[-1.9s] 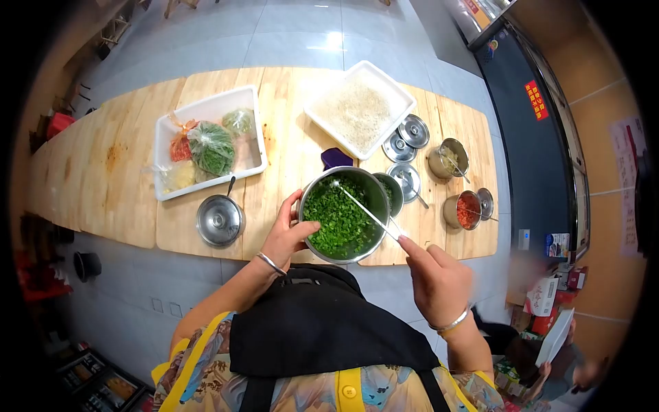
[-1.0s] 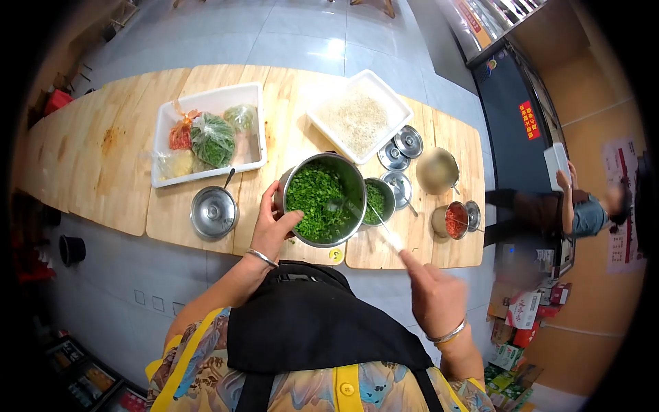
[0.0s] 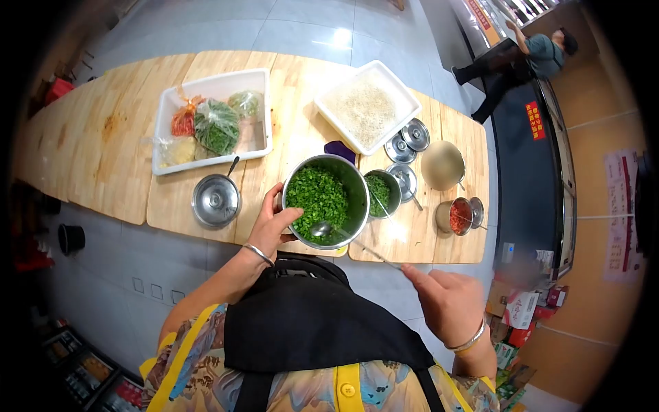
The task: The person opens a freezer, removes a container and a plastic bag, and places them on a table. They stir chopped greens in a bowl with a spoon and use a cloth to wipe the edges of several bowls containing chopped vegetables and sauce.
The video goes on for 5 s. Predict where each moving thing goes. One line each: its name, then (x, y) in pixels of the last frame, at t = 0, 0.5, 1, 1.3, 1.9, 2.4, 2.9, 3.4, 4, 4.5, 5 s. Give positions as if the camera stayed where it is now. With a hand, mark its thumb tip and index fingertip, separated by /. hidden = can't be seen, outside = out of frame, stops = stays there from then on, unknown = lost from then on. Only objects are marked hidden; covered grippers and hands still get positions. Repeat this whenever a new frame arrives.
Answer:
steel pot of chopped greens: (325, 202) (303, 213) (293, 210) (298, 210) (295, 216) (287, 203) (289, 201) (290, 196) (288, 196) (294, 198) (297, 202)
long-handled steel ladle: (360, 246) (325, 207) (322, 211) (332, 221) (413, 205) (408, 216) stops
purple cloth: (340, 151) (340, 151) (340, 151) (340, 151) (340, 151) (340, 151) (334, 121) (312, 115) (298, 110) (295, 110) (303, 144)
left hand: (298, 210)/(282, 186) (278, 227)/(282, 214) (274, 228)/(280, 213) (278, 228)/(287, 214) (284, 237)/(291, 224) (276, 218)/(272, 206) (274, 198)/(266, 187) (277, 181)/(278, 173) (284, 177)/(285, 173) (288, 177)/(289, 171) (275, 189)/(272, 186)
right hand: (424, 288)/(408, 268) (368, 229)/(365, 221) (367, 227)/(361, 225) (374, 241)/(368, 240) (422, 228)/(420, 227) (406, 244)/(409, 243) (330, 187)/(338, 182) (336, 203)/(336, 197) (303, 189)/(309, 180) (310, 183)/(306, 178) (311, 215)/(319, 206)

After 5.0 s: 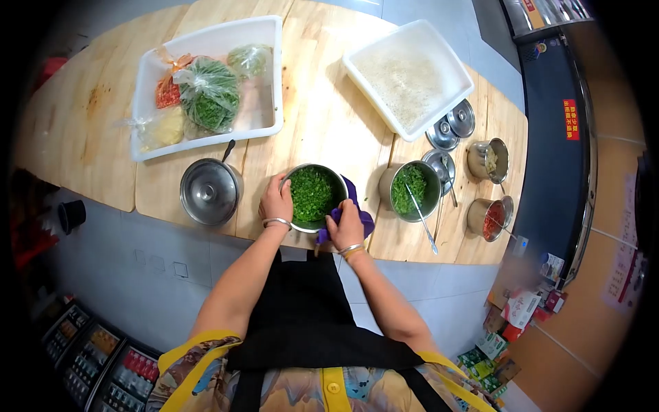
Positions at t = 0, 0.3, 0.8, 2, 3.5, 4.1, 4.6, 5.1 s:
steel pot of chopped greens: (314, 198) (312, 191) (305, 193) (313, 249) (276, 200) (477, 290) (462, 250) (454, 241)
purple cloth: (350, 211) (350, 208) (344, 198) (325, 184) (318, 194) (321, 180) stops
left hand: (286, 181)/(282, 175) (294, 209)/(297, 207) (285, 202)/(281, 189) (280, 276)/(295, 256) (261, 245)/(269, 223) (447, 304)/(444, 273) (365, 264)/(364, 251) (349, 267)/(351, 261)
right hand: (330, 217)/(342, 206) (334, 212)/(345, 205) (341, 202)/(347, 188) (356, 195)/(348, 187) (365, 165)/(363, 157) (474, 309)/(482, 294) (455, 267)/(461, 264) (453, 257)/(449, 254)

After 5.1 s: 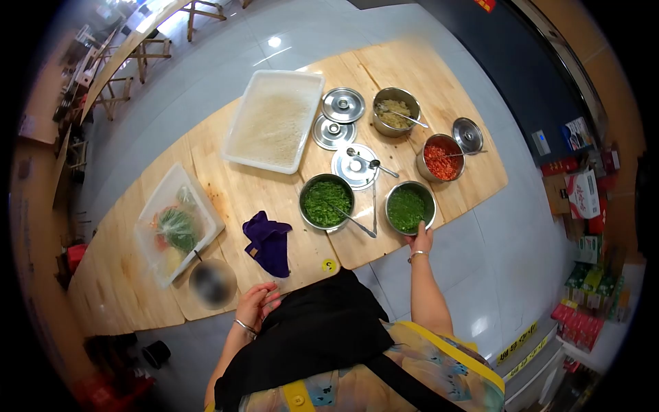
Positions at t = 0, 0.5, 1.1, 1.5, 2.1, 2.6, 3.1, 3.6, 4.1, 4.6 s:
plastic bag of chopped greens: (177, 229) (177, 229) (177, 229) (177, 228) (164, 225) (251, 261) (280, 259) (272, 254) (280, 252) (283, 260)
steel serving spoon: (356, 224) (345, 216) (355, 215) (358, 222) stops
left hand: (264, 290)/(271, 285) (245, 309)/(253, 303) (203, 294)/(204, 287) (173, 228)/(169, 232) (146, 226)/(146, 227) (225, 261)/(226, 256) (267, 261)/(264, 254) (271, 272)/(267, 259) (271, 269)/(276, 258) (256, 253)/(258, 244)
right hand: (421, 223)/(419, 222) (362, 223)/(359, 230) (367, 225)/(368, 229) (368, 233)/(374, 225) (342, 243)/(341, 234) (247, 266)/(236, 251) (274, 260)/(278, 256) (285, 252)/(285, 247) (283, 263)/(285, 255) (307, 256)/(307, 248)

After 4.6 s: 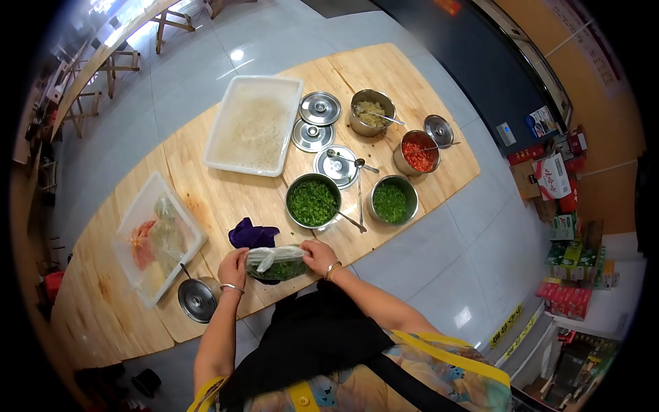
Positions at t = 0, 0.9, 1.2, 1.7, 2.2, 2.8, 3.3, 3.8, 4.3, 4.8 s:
plastic bag of chopped greens: (277, 264) (264, 260) (267, 261) (266, 263) (262, 263) (257, 256) (264, 248) (263, 250) (269, 245) (270, 241)
left hand: (249, 259)/(250, 249) (233, 258)/(232, 252) (246, 259)/(237, 258) (242, 261)/(246, 256) (241, 270)/(250, 267) (242, 263)/(253, 266) (244, 255)/(252, 256) (248, 248)/(255, 248) (252, 239)/(259, 237) (252, 242)/(258, 242)
right hand: (301, 257)/(300, 248) (302, 260)/(300, 256) (301, 264)/(301, 262) (291, 267)/(285, 257) (266, 262)/(260, 251) (272, 262)/(267, 254) (273, 257)/(272, 251) (284, 258)/(274, 244) (291, 236)/(283, 216) (311, 204)/(300, 188)

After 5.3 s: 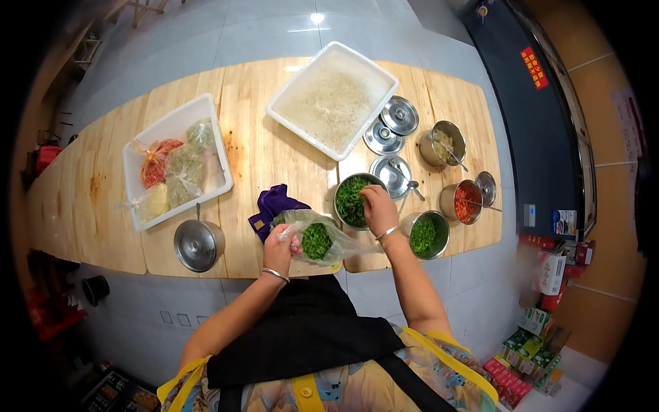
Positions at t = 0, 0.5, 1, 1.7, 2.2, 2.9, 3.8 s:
plastic bag of chopped greens: (315, 239) (316, 241) (315, 244) (314, 245) (297, 264) (277, 300) (269, 348)
left hand: (293, 228)/(297, 229) (294, 239)/(294, 223) (295, 235)/(301, 222) (289, 261)/(293, 249) (294, 260)/(287, 235) (264, 299)/(289, 307) (223, 384)/(210, 386)
right hand: (364, 202)/(360, 196) (368, 202)/(367, 197) (337, 234)/(333, 228) (370, 256)/(372, 247) (317, 273)/(320, 269) (298, 279)/(289, 267) (263, 336)/(258, 330)

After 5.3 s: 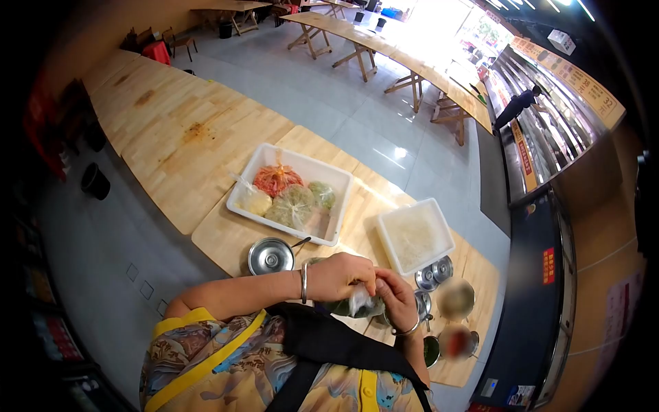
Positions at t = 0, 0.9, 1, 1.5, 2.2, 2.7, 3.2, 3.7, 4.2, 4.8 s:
long-handled steel ladle: (408, 333) (408, 333) (408, 333) (408, 333) (408, 333) (408, 333) (409, 334) (405, 335) (414, 340) (412, 358)
plastic bag of chopped greens: (358, 304) (333, 204) (326, 205) (331, 220) (335, 225) stops
left hand: (366, 292)/(369, 291) (349, 177)/(343, 173) (334, 185)/(330, 180) (323, 254)/(335, 244) (331, 326)/(334, 319) (314, 332)/(315, 326) (310, 331)/(311, 325) (308, 330)/(310, 324) (326, 326)/(329, 321) (327, 325)/(329, 320)
right hand: (382, 282)/(375, 273) (372, 270)/(366, 271) (366, 290)/(360, 290) (379, 332)/(378, 331) (401, 348)/(397, 346) (399, 345)/(399, 348) (398, 345)/(399, 347) (395, 344)/(395, 345) (406, 352)/(405, 352) (409, 371)/(407, 371)

